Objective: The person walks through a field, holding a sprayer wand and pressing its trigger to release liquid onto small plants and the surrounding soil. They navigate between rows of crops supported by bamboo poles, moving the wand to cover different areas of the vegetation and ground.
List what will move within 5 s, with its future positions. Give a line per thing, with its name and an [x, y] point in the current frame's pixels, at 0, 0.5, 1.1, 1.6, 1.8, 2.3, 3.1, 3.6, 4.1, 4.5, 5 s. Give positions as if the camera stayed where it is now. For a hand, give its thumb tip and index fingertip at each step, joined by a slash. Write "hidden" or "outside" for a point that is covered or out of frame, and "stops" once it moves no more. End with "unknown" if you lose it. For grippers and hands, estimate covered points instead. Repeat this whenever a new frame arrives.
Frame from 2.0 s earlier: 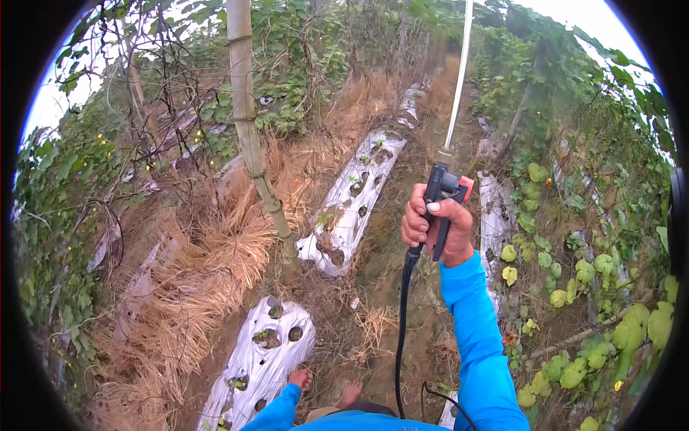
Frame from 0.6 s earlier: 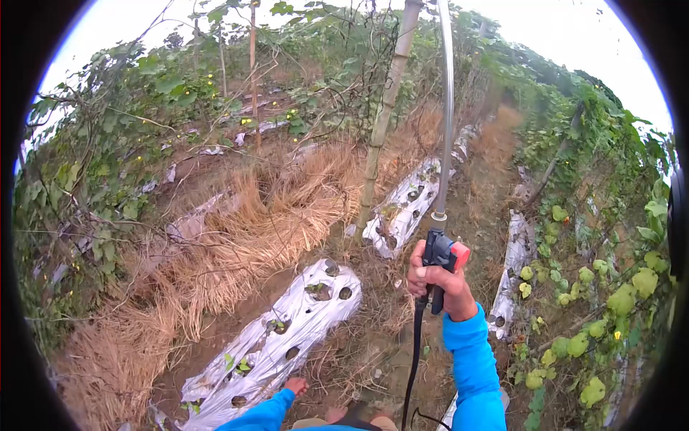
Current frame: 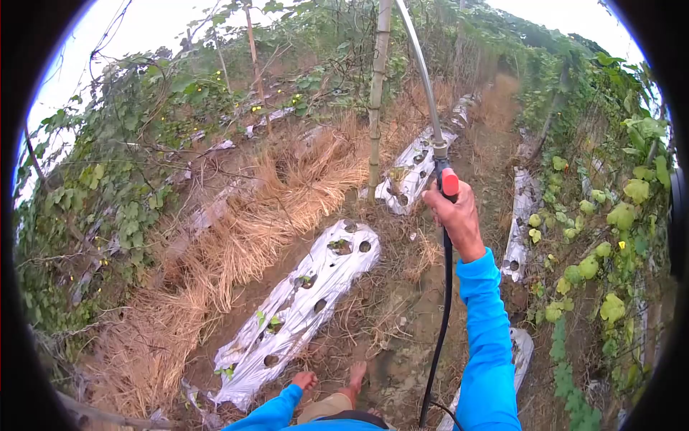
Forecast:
metal sprayer wand with black and red handle: [440, 148] [429, 232] [449, 428] hidden hidden hidden hidden hidden hidden hidden hidden
left hand: [312, 373]/[316, 381] [290, 397]/[293, 405] outside outside outside outside outside outside outside unknown
right hand: [427, 193]/[435, 200] [398, 282]/[411, 286] outside unknown

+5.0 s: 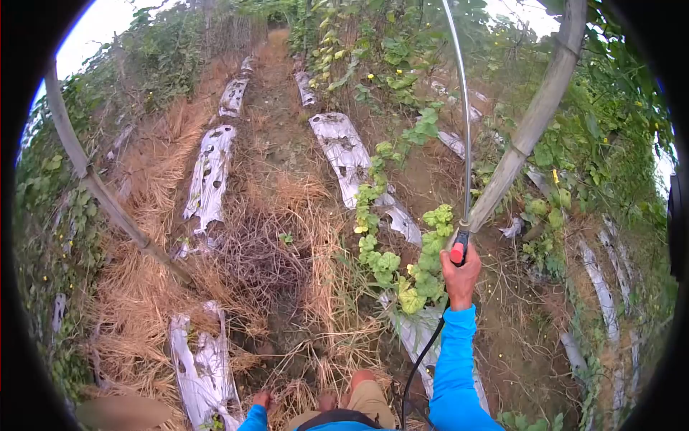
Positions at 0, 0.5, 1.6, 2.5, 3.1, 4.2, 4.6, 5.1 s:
metal sprayer wand with black and red handle: [464, 226] [443, 403] hidden hidden hidden hidden hidden hidden
left hand: [268, 389]/[273, 397] outside outside outside unknown
right hand: [448, 252]/[458, 251] outside/[428, 424] unknown

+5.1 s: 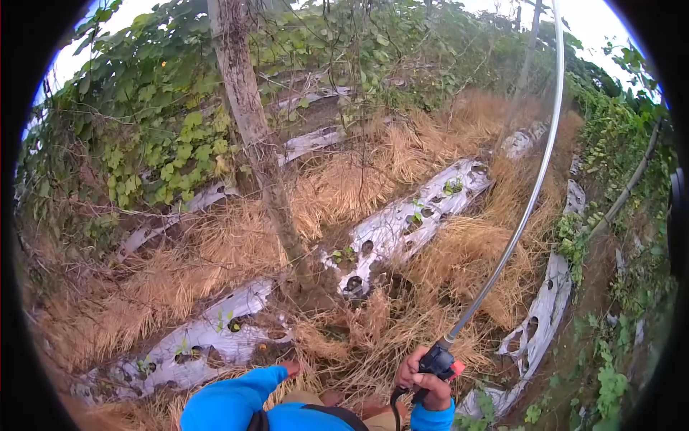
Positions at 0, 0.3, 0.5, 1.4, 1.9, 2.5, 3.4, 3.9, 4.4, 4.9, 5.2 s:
metal sprayer wand with black and red handle: [446, 342] [410, 394] outside outside outside hidden hidden hidden hidden hidden hidden
left hand: [302, 368]/[299, 375] [304, 372]/[300, 379] [301, 375]/[299, 382] [251, 399]/[252, 399] [226, 384]/[224, 389] [223, 382]/[221, 385] [181, 409]/[181, 411] [154, 426]/[153, 427] outside [123, 430]/[121, 430] outside
right hand: [418, 378]/[417, 372] outside/[383, 421] outside outside outside outside unknown

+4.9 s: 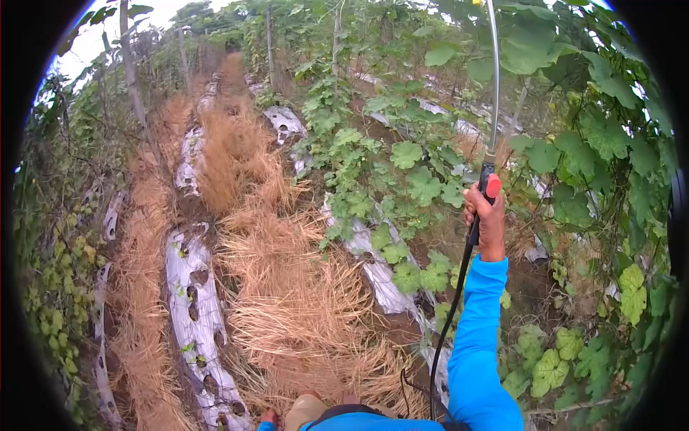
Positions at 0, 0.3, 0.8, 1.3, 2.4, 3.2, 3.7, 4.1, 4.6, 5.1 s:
metal sprayer wand with black and red handle: [490, 157] [524, 223] [534, 365] outside hidden hidden hidden hidden hidden hidden
left hand: [274, 408]/[277, 413] [279, 412]/[284, 417] outside outside outside unknown
right hand: [469, 192]/[472, 196] [499, 257]/[500, 254] [496, 403]/[493, 392] outside unknown

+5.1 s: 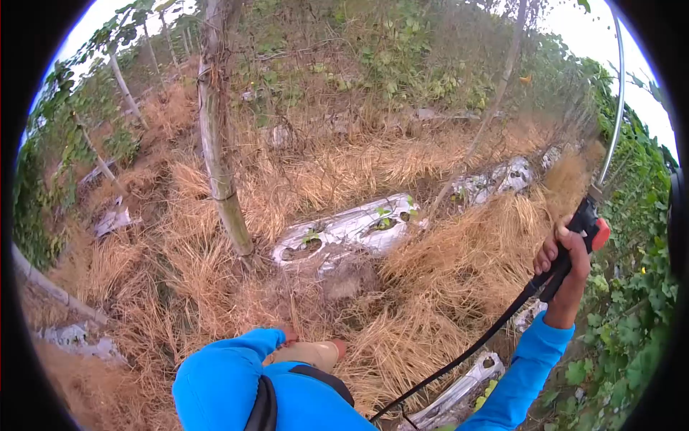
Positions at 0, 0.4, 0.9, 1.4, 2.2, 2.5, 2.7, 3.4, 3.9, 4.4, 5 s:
metal sprayer wand with black and red handle: [595, 192] [570, 210] [431, 374] [390, 422] outside outside outside hidden hidden hidden hidden
left hand: [299, 335]/[294, 342] [299, 331]/[297, 336] [255, 291]/[253, 288] [215, 146]/[208, 136] [229, 151]/[224, 142] [242, 143]/[238, 128] [233, 162]/[243, 153] [184, 287]/[185, 287] [154, 325]/[155, 325] [145, 359]/[145, 359] [136, 358]/[136, 361]
right hand: [569, 226]/[563, 225] [531, 232]/[530, 245] [405, 370]/[408, 380] [363, 414]/[366, 422] outside outside outside unknown

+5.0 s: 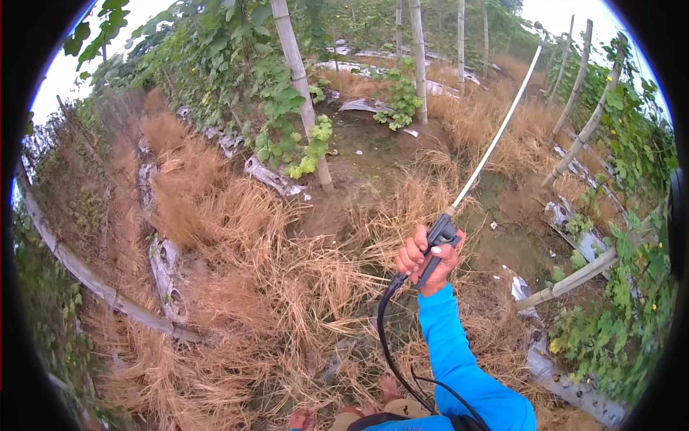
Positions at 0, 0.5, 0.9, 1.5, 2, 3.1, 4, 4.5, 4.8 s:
metal sprayer wand with black and red handle: [451, 210] [434, 269] [443, 323] outside hidden hidden hidden hidden hidden
left hand: [301, 407]/[310, 409] outside outside outside outside outside outside unknown
right hand: [439, 249]/[427, 248] [423, 311]/[410, 307] [443, 360]/[433, 355] outside unknown

